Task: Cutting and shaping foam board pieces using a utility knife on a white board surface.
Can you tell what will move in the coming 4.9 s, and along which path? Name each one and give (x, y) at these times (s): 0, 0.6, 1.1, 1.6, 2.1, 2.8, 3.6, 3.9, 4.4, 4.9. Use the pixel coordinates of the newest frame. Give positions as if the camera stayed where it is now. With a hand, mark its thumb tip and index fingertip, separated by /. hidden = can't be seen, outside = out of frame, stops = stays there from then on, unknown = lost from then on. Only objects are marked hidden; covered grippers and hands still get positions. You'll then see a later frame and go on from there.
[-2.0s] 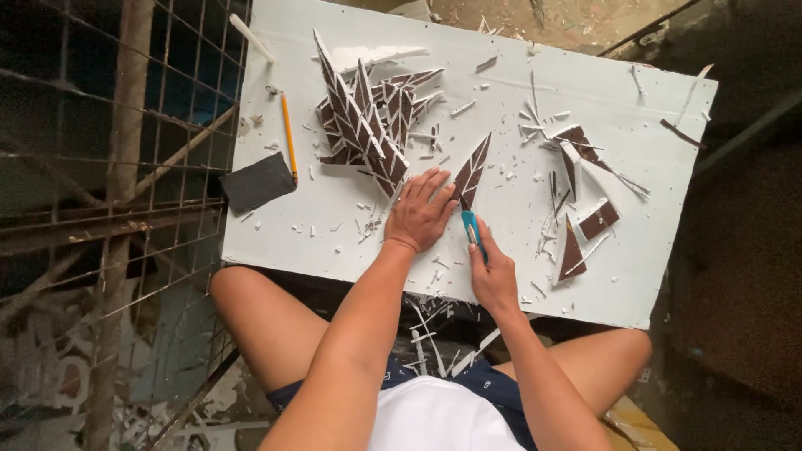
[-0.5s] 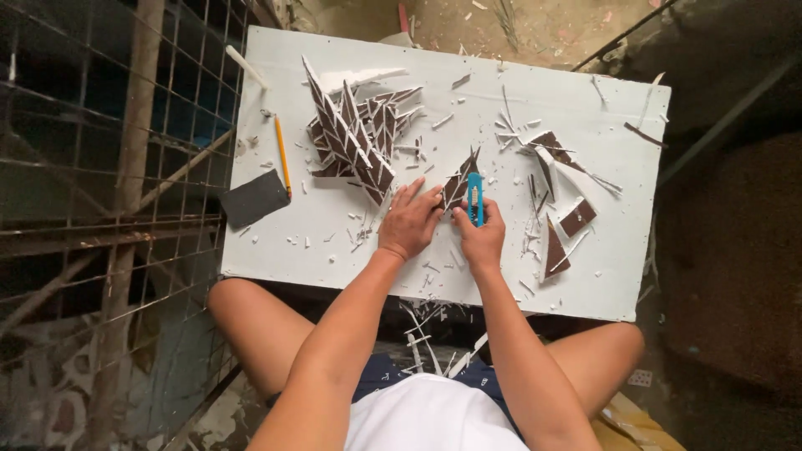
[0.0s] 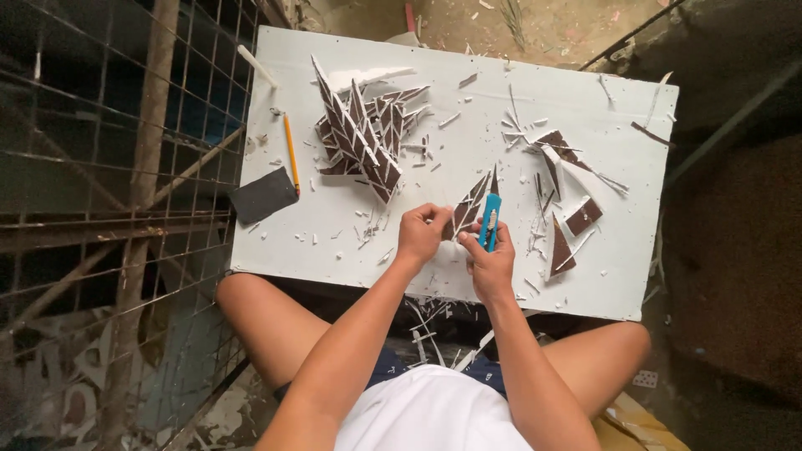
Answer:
blue utility knife: (491, 215) (502, 219) (451, 223) (446, 223) (445, 220) (439, 208) (445, 197) (450, 200) (442, 206) (440, 202)
brown leaf-shaped foam piece with white grooves: (469, 208) (475, 211) (447, 193) (445, 194) (444, 193) (442, 187) (438, 187) (429, 181) stops
left hand: (447, 208)/(448, 211) (464, 227)/(454, 219) (436, 200)/(428, 191) (436, 198)/(427, 190) (434, 199)/(425, 189) (431, 197)/(424, 185) (427, 193)/(425, 186) (414, 193)/(411, 186) (424, 188)/(416, 181) (423, 191)/(415, 183)
right hand: (461, 234)/(479, 224) (469, 232)/(486, 225) (456, 241)/(454, 220) (453, 243)/(450, 220) (451, 241)/(449, 217) (449, 227)/(445, 205) (452, 215)/(449, 195) (455, 222)/(453, 199) (451, 225)/(447, 205) (450, 220)/(447, 201)

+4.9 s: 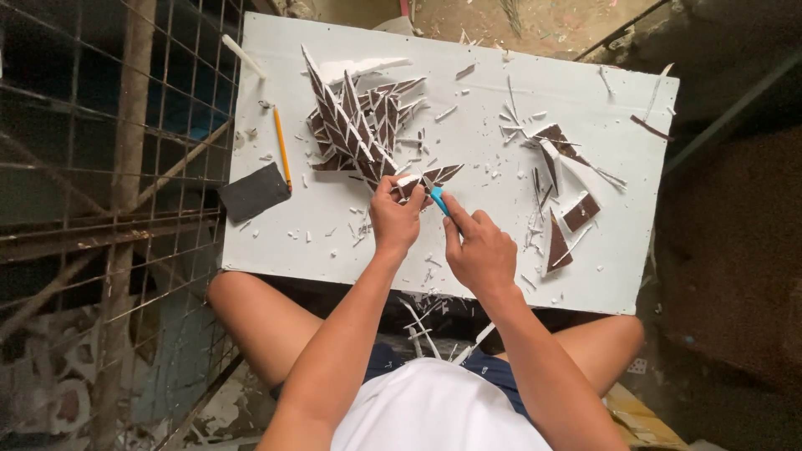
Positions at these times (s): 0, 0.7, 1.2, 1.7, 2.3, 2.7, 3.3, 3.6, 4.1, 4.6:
blue utility knife: (439, 200) (439, 198) (444, 195) (443, 186) (441, 191) (442, 186) (444, 181) (452, 182) (450, 179) (477, 179)
brown leaf-shaped foam piece with white grooves: (424, 180) (422, 179) (420, 176) (418, 177) (408, 172) (408, 175) (405, 175) (407, 175) (404, 175) (399, 175)
left hand: (420, 188)/(412, 180) (422, 186)/(412, 176) (423, 181)/(416, 182) (421, 182)/(414, 187) (421, 175)/(405, 164) (426, 174)/(413, 174) (424, 176)/(416, 182) (425, 176)/(417, 182) (421, 178)/(413, 183) (415, 176)/(407, 179)
right hand: (449, 220)/(445, 200) (451, 216)/(446, 196) (454, 214)/(450, 193) (453, 204)/(451, 183) (451, 211)/(447, 190) (451, 207)/(447, 186) (453, 199)/(451, 180) (460, 199)/(457, 180) (459, 196)/(456, 178) (469, 193)/(480, 170)

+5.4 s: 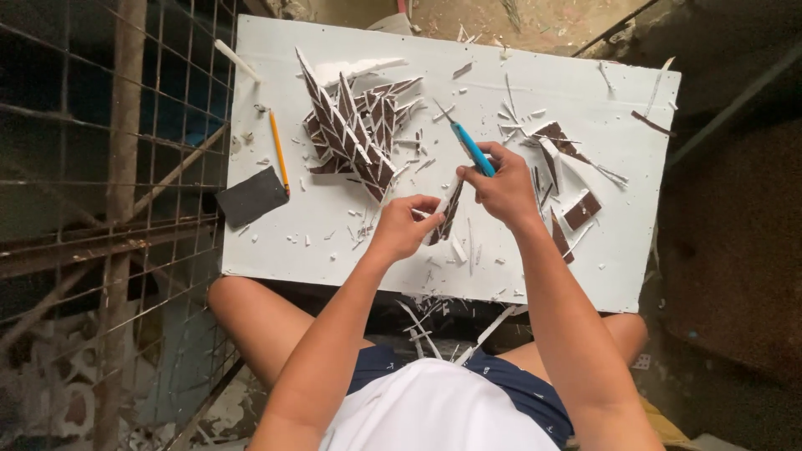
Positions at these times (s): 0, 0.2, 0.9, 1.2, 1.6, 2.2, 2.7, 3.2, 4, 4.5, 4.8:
blue utility knife: (469, 145) (531, 126) (472, 216) (467, 211) (470, 214) (469, 211) (465, 213) stops
brown leaf-shaped foam piece with white grooves: (447, 213) (451, 200) (424, 184) (419, 185) (423, 183) (425, 182) (425, 182) (426, 180) stops
left hand: (445, 217)/(441, 201) (442, 206)/(439, 195) (431, 187)/(419, 187) (434, 187)/(415, 184) (440, 186)/(422, 179) (446, 184)/(427, 179) (448, 183)/(429, 180) (449, 184)/(430, 180) (448, 188)/(432, 182) (445, 185)/(440, 179) (442, 183)/(438, 179)
right hand: (460, 167)/(470, 150) (514, 146)/(514, 140) (474, 235)/(477, 211) (475, 231)/(475, 204) (478, 228)/(476, 204) (475, 224)/(472, 201) (470, 223)/(468, 201) (469, 225)/(468, 201) (467, 222)/(464, 198) stops

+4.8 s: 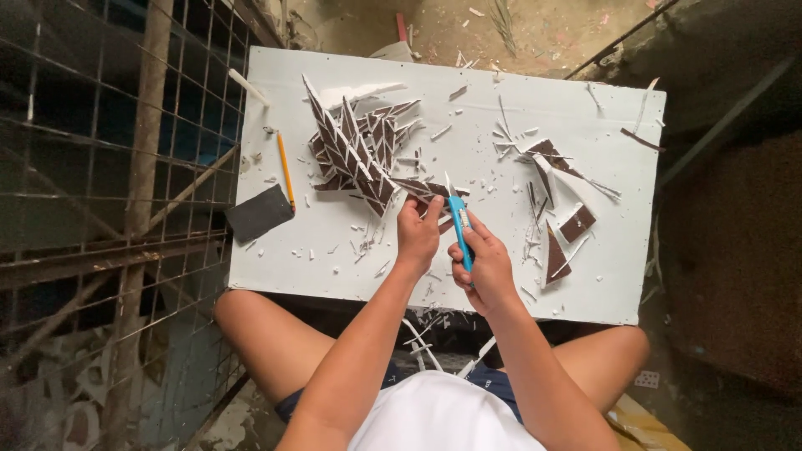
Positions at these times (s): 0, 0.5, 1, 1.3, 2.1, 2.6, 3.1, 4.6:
blue utility knife: (459, 220) (455, 223) (449, 225) (446, 218) (447, 218) (445, 223) (439, 225) (481, 206)
brown leaf-shaped foam piece with white grooves: (430, 193) (433, 194) (436, 195) (436, 197) (440, 197) (447, 198) (449, 201) (455, 211)
left hand: (440, 197)/(436, 194) (439, 195)/(438, 195) (435, 204)/(435, 201) (439, 208)/(438, 204) (430, 198)/(440, 200) (435, 195)/(446, 203) (442, 208)/(444, 219) (445, 201)/(451, 210)
right hand: (467, 231)/(463, 211) (465, 233)/(460, 213) (457, 235)/(453, 213) (455, 229)/(451, 208) (457, 227)/(455, 201) (456, 232)/(453, 204) (450, 234)/(446, 206) (485, 212)/(484, 191)

